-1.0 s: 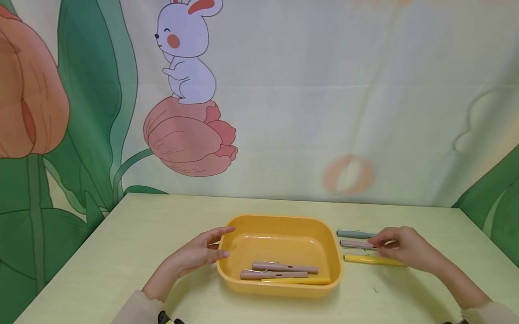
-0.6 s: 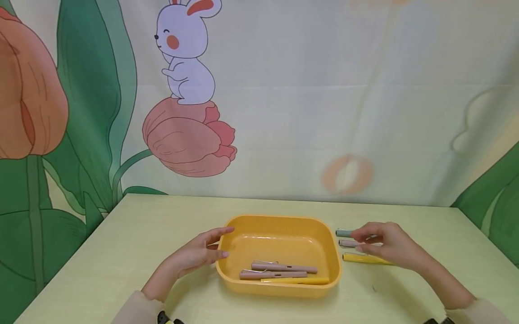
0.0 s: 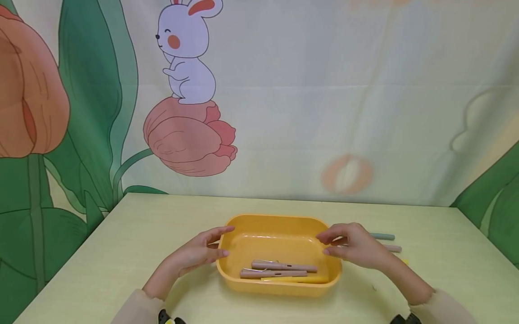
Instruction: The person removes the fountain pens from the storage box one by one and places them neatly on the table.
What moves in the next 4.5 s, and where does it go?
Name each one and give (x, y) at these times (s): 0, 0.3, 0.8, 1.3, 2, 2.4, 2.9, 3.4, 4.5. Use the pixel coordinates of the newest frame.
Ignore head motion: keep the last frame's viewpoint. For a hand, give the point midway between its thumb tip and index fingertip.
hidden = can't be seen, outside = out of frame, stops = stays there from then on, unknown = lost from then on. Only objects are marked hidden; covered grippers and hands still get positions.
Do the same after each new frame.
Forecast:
pink fountain pen: (284, 266) (284, 266) (284, 266) (284, 266) (284, 267) (283, 266) (284, 264) (286, 256) (326, 244)
right hand: (315, 239) (303, 244) (288, 248) (281, 254) (281, 258) (281, 258) (281, 257) (284, 250) (322, 241)

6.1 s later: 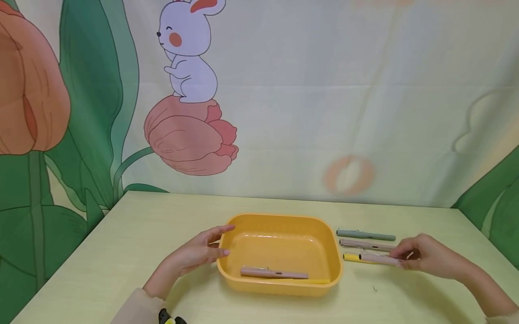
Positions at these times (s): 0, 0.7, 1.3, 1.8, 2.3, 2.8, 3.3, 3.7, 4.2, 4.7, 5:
pink fountain pen: (392, 261) (406, 270) (411, 275) stops
right hand: (382, 255) (393, 264) (397, 267) (397, 269) (396, 269) (396, 268) (394, 264) (381, 252) (353, 241) (324, 238) (306, 241)

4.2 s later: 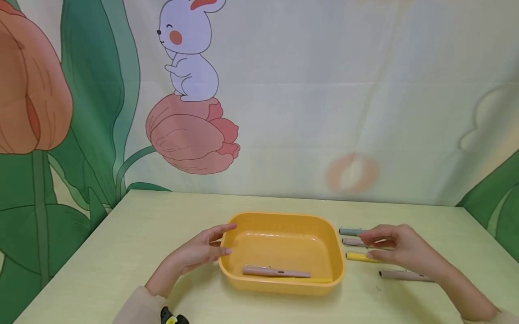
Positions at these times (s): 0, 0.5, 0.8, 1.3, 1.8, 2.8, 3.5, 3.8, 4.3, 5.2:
pink fountain pen: (277, 272) (277, 272) (277, 272) (277, 272) (277, 272) (277, 273) (280, 266) (284, 260) (300, 254) (346, 255)
right hand: (355, 240) (326, 237) (308, 240) (289, 247) (278, 258) (276, 264) (280, 257) (286, 252) (300, 249) (343, 249)

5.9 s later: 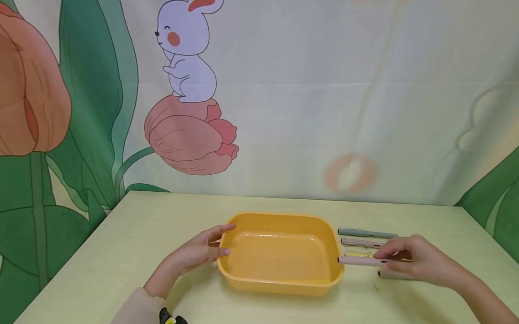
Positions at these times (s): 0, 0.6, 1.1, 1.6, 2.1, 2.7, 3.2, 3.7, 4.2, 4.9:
pink fountain pen: (374, 262) (388, 274) (390, 285) (390, 288) (390, 290) stops
right hand: (371, 255) (381, 268) (382, 276) (382, 279) (382, 281) (382, 283) (380, 283) (379, 275) (359, 252) (320, 242)

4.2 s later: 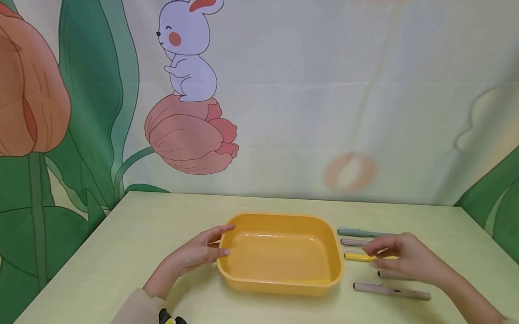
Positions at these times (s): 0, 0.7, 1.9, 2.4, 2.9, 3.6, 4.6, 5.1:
yellow fountain pen: (296, 282) (296, 282) hidden hidden hidden (293, 276) (298, 259) (308, 249)
right hand: (359, 251) (321, 240) (281, 259) (281, 266) (282, 269) (283, 267) (294, 251) (304, 244)

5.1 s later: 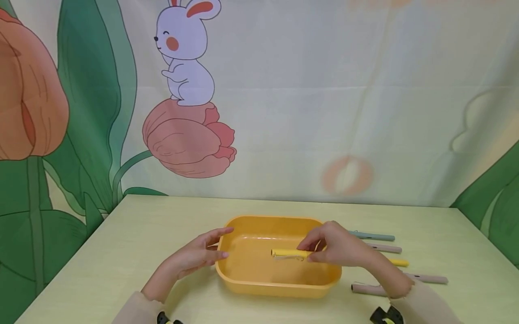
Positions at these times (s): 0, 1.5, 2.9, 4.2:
yellow fountain pen: (305, 255) (373, 271) (396, 302) (396, 311)
right hand: (300, 249) (361, 264) (382, 291) (380, 300)

